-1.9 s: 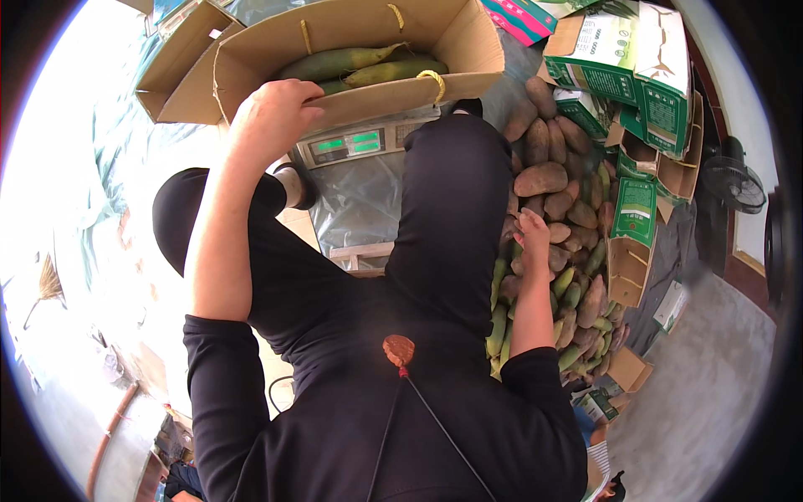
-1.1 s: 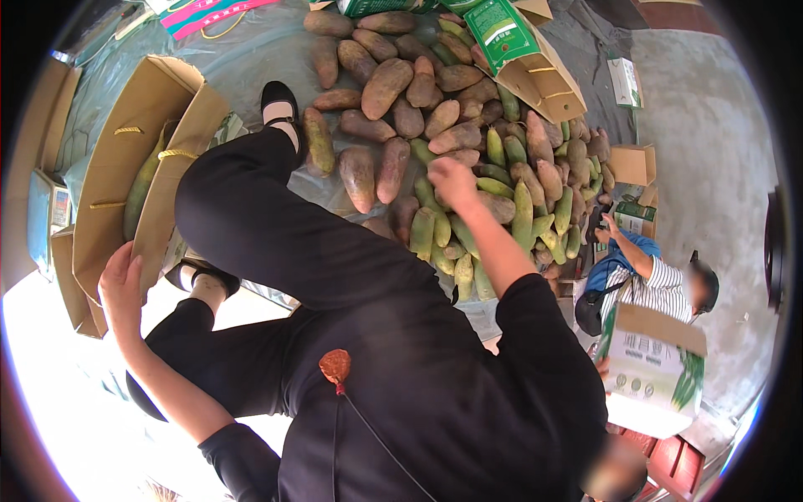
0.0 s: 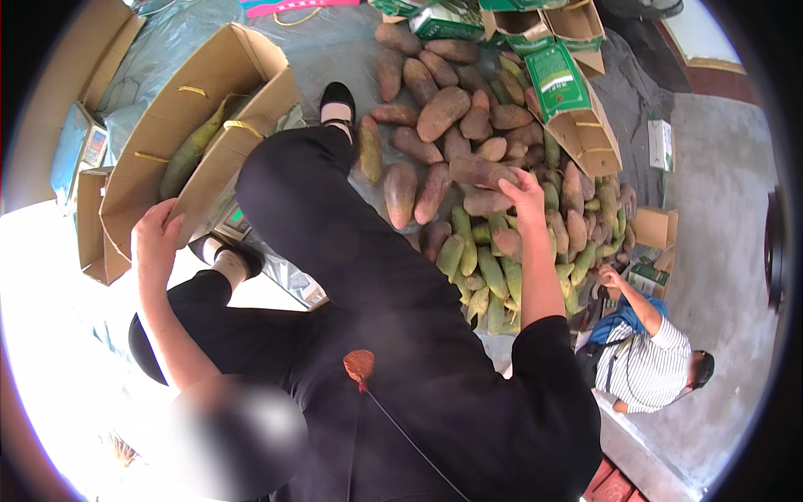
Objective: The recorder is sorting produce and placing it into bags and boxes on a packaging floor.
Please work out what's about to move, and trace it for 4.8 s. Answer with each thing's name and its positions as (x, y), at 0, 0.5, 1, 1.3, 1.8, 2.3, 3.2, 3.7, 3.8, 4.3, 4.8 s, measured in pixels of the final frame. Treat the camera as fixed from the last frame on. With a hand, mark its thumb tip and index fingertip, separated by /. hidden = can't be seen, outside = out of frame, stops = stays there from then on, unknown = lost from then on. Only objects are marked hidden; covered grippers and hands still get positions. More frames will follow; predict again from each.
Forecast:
cardboard produce box with yellow rope handles: (194, 148) (163, 158) (155, 181) (156, 189) (153, 193) (127, 220) (183, 158) (186, 152) (182, 155) (125, 198) (148, 376)
reddish-brown sweet potato: (483, 172) (319, 49) (136, 199) (144, 236) stops
left hand: (179, 221)/(176, 203) (186, 222)/(181, 204) (182, 215)/(180, 203) (177, 207)/(174, 199) (169, 203)/(166, 195) (108, 210)/(101, 207) (133, 206)/(132, 234) (142, 216)/(143, 238) (141, 222)/(141, 244) (121, 257)/(124, 265) (184, 397)/(186, 395)
right hand: (499, 182)/(507, 169) (404, 50)/(409, 18) (190, 120)/(186, 84) (337, 51)/(338, 38) (410, 125)/(409, 118) (342, 45)/(347, 45) (275, 50)/(305, 42) (286, 53)/(310, 39) (287, 53)/(307, 39) (212, 58)/(226, 48) (143, 266)/(149, 257)

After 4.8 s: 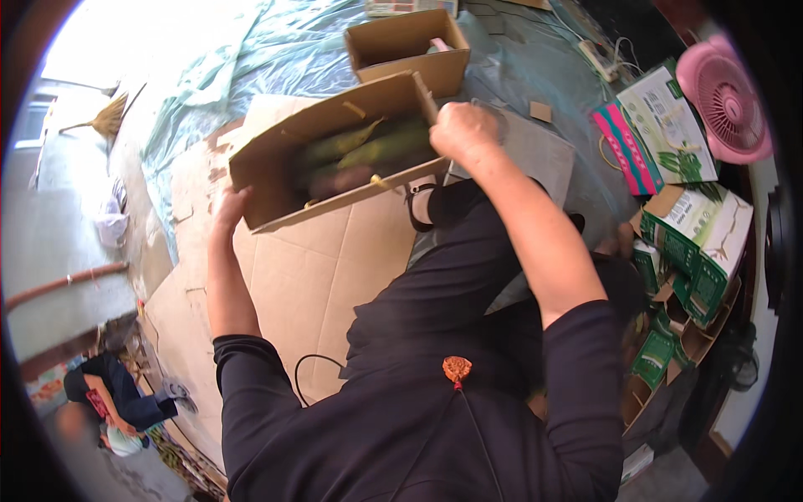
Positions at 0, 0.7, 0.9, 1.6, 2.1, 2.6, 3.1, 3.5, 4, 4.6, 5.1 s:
cardboard produce box with yellow rope handles: (339, 153) (324, 288) (324, 288) hidden hidden hidden hidden hidden hidden hidden hidden
green and white cardboard produce box: (655, 351) (655, 351) (655, 351) (655, 351) (669, 399) (663, 398) (665, 395) (715, 402) (763, 250) (578, 165) (551, 160)
left hand: (258, 185)/(257, 185) (225, 273)/(212, 265) (337, 201)/(330, 178) (329, 256)/(328, 242) (305, 249)/(312, 237) (326, 170)/(326, 162) (525, 113)/(528, 107) (602, 156)/(608, 153) (571, 124)/(589, 101) (524, 174)/(527, 167) (523, 181)/(527, 174)
right hand: (455, 129)/(456, 131) (353, 197)/(364, 198) (527, 129)/(524, 130) (658, 346)/(654, 344) (652, 404)/(644, 407) (638, 407)/(637, 411) (643, 428)/(647, 424) (675, 438)/(681, 433) (714, 274)/(732, 254) (623, 219)/(622, 206) (570, 320)/(572, 313)

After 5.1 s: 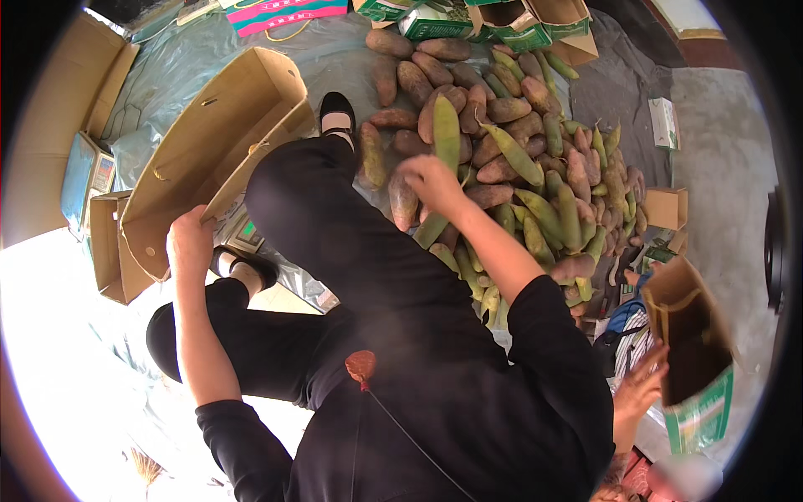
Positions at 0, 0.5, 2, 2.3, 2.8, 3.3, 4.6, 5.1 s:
green and white cardboard produce box: (216, 157) (211, 151) (194, 170) (195, 170) (206, 164) (200, 165) stops
long green radish: (445, 132) (390, 151) (205, 147) (233, 167) (241, 140) stops
long green radish: (433, 228) (433, 228) (433, 228) (433, 228) (433, 228) (438, 224) (185, 127) hidden
right hand: (411, 177)/(404, 171) (434, 179)/(438, 166) (232, 133)/(203, 119) (250, 147)/(228, 135) (407, 157)/(407, 149) (464, 218)/(470, 219) (218, 57)/(225, 57) (261, 106)/(259, 97)

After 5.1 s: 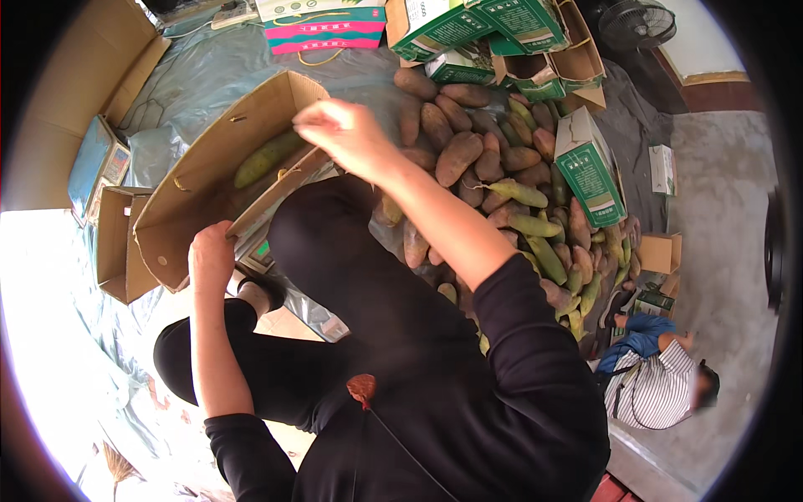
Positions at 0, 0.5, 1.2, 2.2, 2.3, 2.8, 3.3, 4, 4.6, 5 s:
green and white cardboard produce box: (232, 176) (236, 172) (236, 181) (238, 181) (231, 193) (230, 179) (243, 175) (236, 175) (238, 178) (236, 184)
long green radish: (519, 193) (529, 195) hidden (269, 117) (239, 156) (252, 171) (261, 181) stops
long green radish: (533, 226) (533, 226) (533, 226) (533, 226) (533, 226) (533, 226) (533, 226) (543, 229) (515, 167) (372, 85)
left hand: (230, 238)/(234, 226) (231, 239)/(233, 228) (236, 245)/(242, 234) (243, 247)/(250, 236) (244, 247)/(250, 236) (229, 244)/(235, 232) (234, 240)/(233, 230) (237, 242)/(238, 231) (243, 244)/(247, 235) (243, 242)/(248, 234)
right hand: (308, 133)/(305, 123) (485, 182)/(488, 172) (517, 176)/(518, 175) (295, 36)/(271, 63) (222, 102)/(216, 126) (311, 118)/(304, 115) (463, 223)/(462, 217) (520, 233)/(516, 217) (530, 171)/(540, 154) (422, 74)/(425, 40)

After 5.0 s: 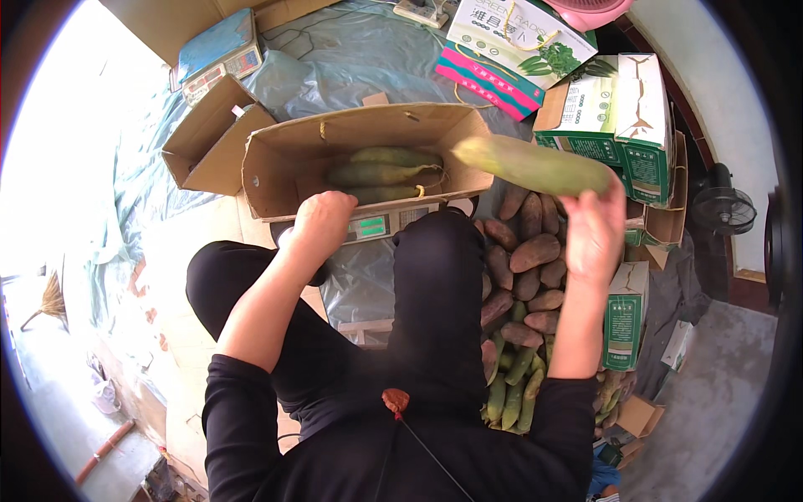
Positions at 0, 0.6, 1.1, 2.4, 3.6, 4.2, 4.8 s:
green and white cardboard produce box: (366, 163) (370, 156) (380, 161) (371, 158) (367, 159) (370, 159) (383, 161)
long green radish: (533, 166) (347, 153) (347, 153) (347, 153) (347, 153) hidden hidden
long green radish: hidden hidden hidden (530, 376) (484, 121) (363, 140) (363, 140)
left hand: (341, 216)/(348, 211) (332, 207)/(340, 200) (340, 209)/(345, 197) (342, 212)/(346, 202) (343, 212)/(348, 203) (337, 206)/(338, 196) (332, 210)/(338, 184)
right hand: (588, 193)/(598, 166) (486, 194)/(487, 182) (480, 297)/(482, 292) (527, 383)/(538, 373) (503, 160)/(531, 117) (524, 236)/(529, 225) (532, 341)/(541, 341)

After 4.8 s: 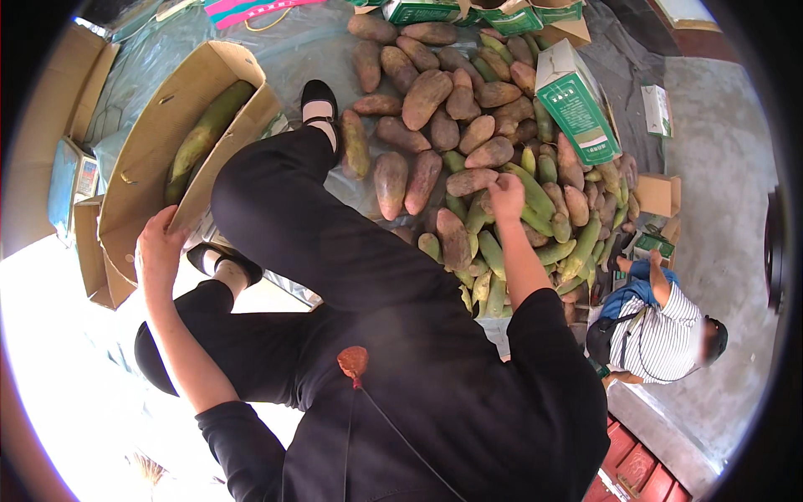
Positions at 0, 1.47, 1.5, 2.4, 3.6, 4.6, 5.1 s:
green and white cardboard produce box: (188, 157) (172, 173) (174, 173) (188, 168) (183, 166) (174, 170) (184, 170)
purplish sweet potato: (491, 201) (148, 167) (150, 171) hidden hidden hidden hidden
reddish-brown sweet potato: (472, 182) (472, 182) (472, 182) (472, 182) (460, 172) (152, 136) hidden
left hand: (182, 232)/(174, 208) (179, 232)/(183, 217) (179, 231)/(183, 216) (183, 228)/(178, 212) (186, 231)/(181, 216) (185, 237)/(185, 228) (179, 232)/(177, 221)
right hand: (488, 184)/(499, 177) (156, 173)/(149, 133) (154, 181)/(146, 140) (476, 202)/(484, 196) (479, 169)/(486, 164) (190, 89)/(200, 70) (300, 84)/(297, 72)

